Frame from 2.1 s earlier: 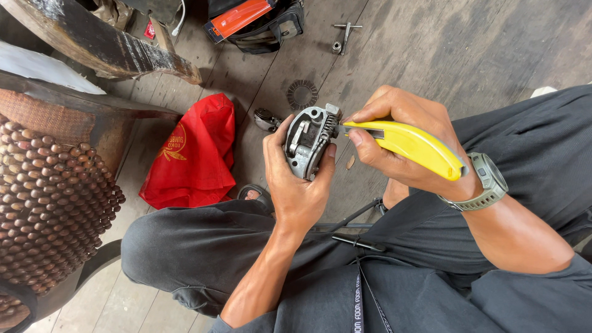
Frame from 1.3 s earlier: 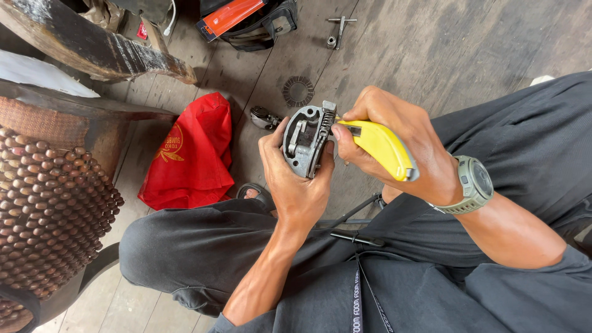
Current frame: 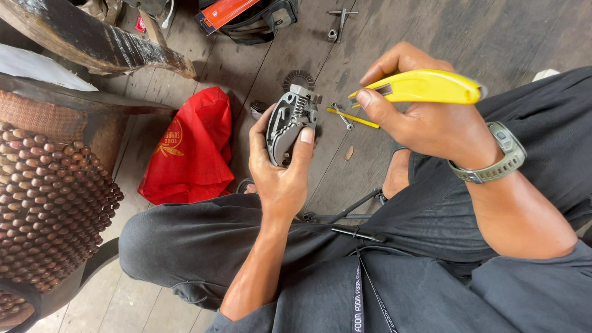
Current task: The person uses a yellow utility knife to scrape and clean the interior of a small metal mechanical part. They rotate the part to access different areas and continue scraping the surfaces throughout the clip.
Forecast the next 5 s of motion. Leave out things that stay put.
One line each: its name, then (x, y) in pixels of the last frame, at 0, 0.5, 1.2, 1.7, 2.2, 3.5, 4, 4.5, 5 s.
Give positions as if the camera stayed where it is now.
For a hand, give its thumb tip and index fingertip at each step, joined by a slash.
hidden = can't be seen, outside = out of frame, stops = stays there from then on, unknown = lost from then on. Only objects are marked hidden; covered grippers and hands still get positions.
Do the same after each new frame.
yellow utility knife: (421, 87) (428, 67) (434, 73) (445, 86) (456, 71) (416, 82) (422, 91) (406, 122) (396, 130)
round metal mechanical part with spring: (290, 127) (306, 120) (308, 130) (313, 138) (314, 134) (308, 132) stops
left hand: (306, 133)/(276, 110) (326, 126)/(291, 106) (304, 129)/(318, 127) (314, 140)/(326, 121) (290, 131)/(332, 126) (283, 127)/(334, 134) (291, 124)/(329, 125) (298, 124)/(317, 129) (299, 125)/(322, 133)
right hand: (363, 94)/(371, 86) (365, 68)/(382, 58) (374, 77)/(381, 62) (380, 91)/(383, 75) (397, 79)/(398, 62) (362, 95)/(362, 80) (368, 89)/(369, 71) (355, 113)/(354, 101) (341, 127)/(342, 114)

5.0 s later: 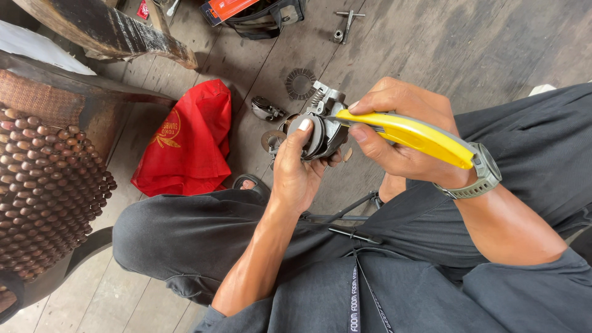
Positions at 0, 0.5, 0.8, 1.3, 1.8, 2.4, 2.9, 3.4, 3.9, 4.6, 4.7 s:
yellow utility knife: (409, 132) (395, 138) (400, 150) (414, 159) (397, 166) (410, 165) (402, 163) (449, 133) (412, 143) (377, 136) (377, 130)
round metal mechanical part with spring: (317, 129) (315, 130) (314, 130) (312, 131) (311, 134) (314, 135) (315, 136) (315, 135) (322, 139) (334, 154) (338, 157)
left hand: (308, 122)/(330, 132) (309, 125)/(330, 135) (313, 129)/(318, 114) (311, 132)/(304, 101) (311, 136)/(304, 99) (313, 136)/(310, 103) (316, 136)/(316, 106) (298, 129)/(317, 142) (306, 127)/(329, 143) (319, 127)/(335, 162) (323, 128)/(339, 166)
right hand: (354, 126)/(355, 113) (346, 134)/(343, 114) (350, 137)/(349, 124) (362, 147)/(362, 134) (348, 154)/(348, 139) (358, 153)/(353, 137) (348, 152)/(347, 138) (382, 130)/(384, 113) (355, 139)/(354, 118) (340, 138)/(353, 125) (345, 134)/(360, 127)

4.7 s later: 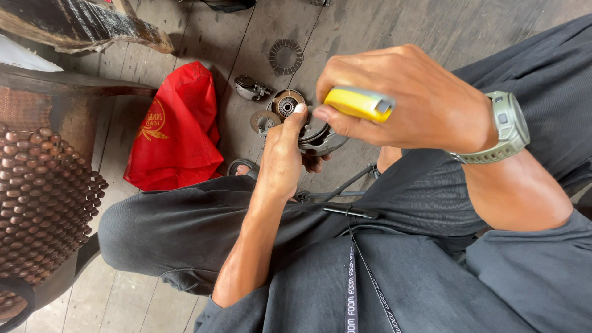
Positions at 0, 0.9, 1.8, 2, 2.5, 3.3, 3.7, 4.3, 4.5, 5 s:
yellow utility knife: (355, 103) (343, 118) (374, 72) (379, 72) (350, 113) (361, 97) (371, 77) (328, 152) (322, 156) (341, 170)
round metal mechanical part with spring: (320, 136) (321, 139) (323, 133) (324, 133) (324, 137) (325, 132) (287, 92) (249, 115) (250, 120) (262, 123)
left hand: (300, 106)/(323, 145) (300, 105)/(326, 144) (300, 103)/(320, 143) (299, 103)/(321, 142) (301, 104)/(325, 141) (304, 107)/(329, 132) (302, 107)/(297, 109) (233, 120)/(214, 93) (219, 105)/(224, 82) (239, 116)/(235, 90)
right hand: (320, 110)/(336, 101) (321, 118)/(326, 102) (333, 105)/(351, 101) (329, 104)/(340, 96) (316, 123)/(328, 101) (319, 115)/(333, 99) (314, 90)/(321, 70) (287, 145)/(289, 116) (286, 147)/(287, 122) (301, 144)/(319, 136)

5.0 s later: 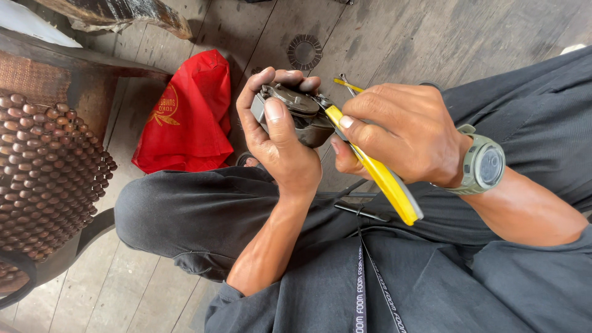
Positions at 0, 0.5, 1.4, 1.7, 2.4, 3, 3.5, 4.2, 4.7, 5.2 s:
yellow utility knife: (374, 166) (394, 157) (398, 148) (468, 106) (566, 53) (492, 96) (446, 100) (452, 112) (440, 102) (435, 99)
round metal mechanical part with spring: (294, 113) (293, 114) (282, 108) (315, 124) (394, 63) (306, 101) (293, 101) (299, 106) (297, 106) (294, 102)
left hand: (273, 104)/(270, 76) (273, 107)/(270, 77) (250, 98)/(251, 70) (346, 125)/(314, 87) (418, 70)/(428, 17) (267, 102)/(277, 62) (258, 102)/(267, 68) (252, 115)/(276, 74) (258, 119)/(270, 77) (255, 115)/(263, 76)
right hand: (334, 137)/(354, 130) (345, 125)/(362, 120) (339, 133)/(348, 116) (400, 65)/(411, 55) outside/(511, 14) (408, 86)/(409, 64) (374, 95)/(371, 80) (379, 109)/(374, 95) (369, 97)/(372, 91) (368, 95)/(377, 107)

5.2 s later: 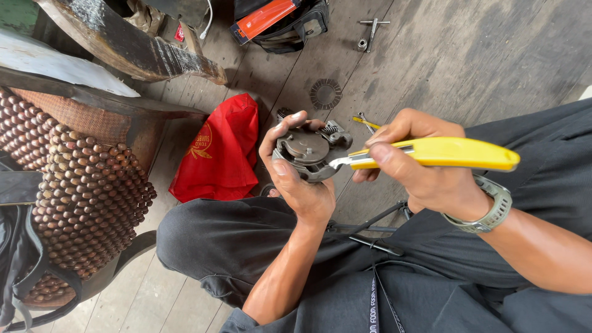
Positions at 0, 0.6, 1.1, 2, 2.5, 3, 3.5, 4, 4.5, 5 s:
yellow utility knife: (432, 153) (424, 157) (466, 152) (454, 155) (436, 156) (407, 174) (426, 169) (396, 200) (438, 159) (446, 146)
round metal mechanical part with spring: (311, 152) (310, 154) (313, 162) (306, 154) (299, 151) (307, 150) (316, 150) (315, 153) (317, 150) (315, 155)
left hand: (279, 163)/(286, 130) (285, 172)/(286, 134) (282, 185)/(291, 142) (273, 178)/(283, 135) (253, 161)/(271, 128) (266, 155)/(282, 124) (281, 154)/(290, 125) (281, 166)/(292, 130) (267, 139)/(297, 118) (264, 141)/(302, 125)
right hand: (373, 148)/(383, 156) (370, 151)/(377, 147) (398, 136)/(405, 134) (390, 144)/(393, 129) (373, 151)/(379, 136) (352, 158)/(356, 142) (364, 149)/(370, 135) (355, 176)/(360, 162) (379, 140)/(384, 121) (377, 145)/(382, 125)

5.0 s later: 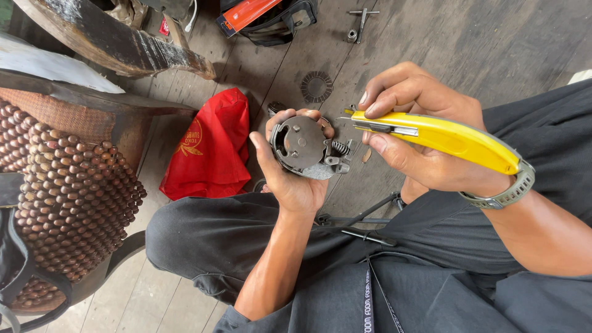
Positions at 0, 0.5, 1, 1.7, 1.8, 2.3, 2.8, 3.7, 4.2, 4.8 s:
yellow utility knife: (438, 134) (443, 125) (379, 146) (408, 131) (408, 129) (407, 141) (417, 133) (415, 125) (424, 130) (431, 126)
round metal mechanical part with spring: (306, 148) (304, 146) (307, 135) (331, 131) (332, 129) (330, 132) (338, 138) (339, 135) (338, 142) (341, 139)
left hand: (253, 135)/(292, 117) (260, 144)/(288, 107) (270, 138)/(291, 104) (346, 152)/(311, 102) (343, 145)/(313, 103) (335, 149)/(317, 99) (330, 158)/(330, 102) (332, 140)/(334, 104) (340, 158)/(328, 112) (361, 165)/(318, 130)
right hand: (369, 136)/(373, 115) (376, 131)/(377, 108) (335, 168)/(346, 115) (361, 140)/(382, 93) (360, 132)/(382, 93) (362, 134)/(377, 104) (370, 117)/(380, 92) (367, 102)/(374, 85) (372, 116)/(383, 92) (385, 121)/(404, 65)

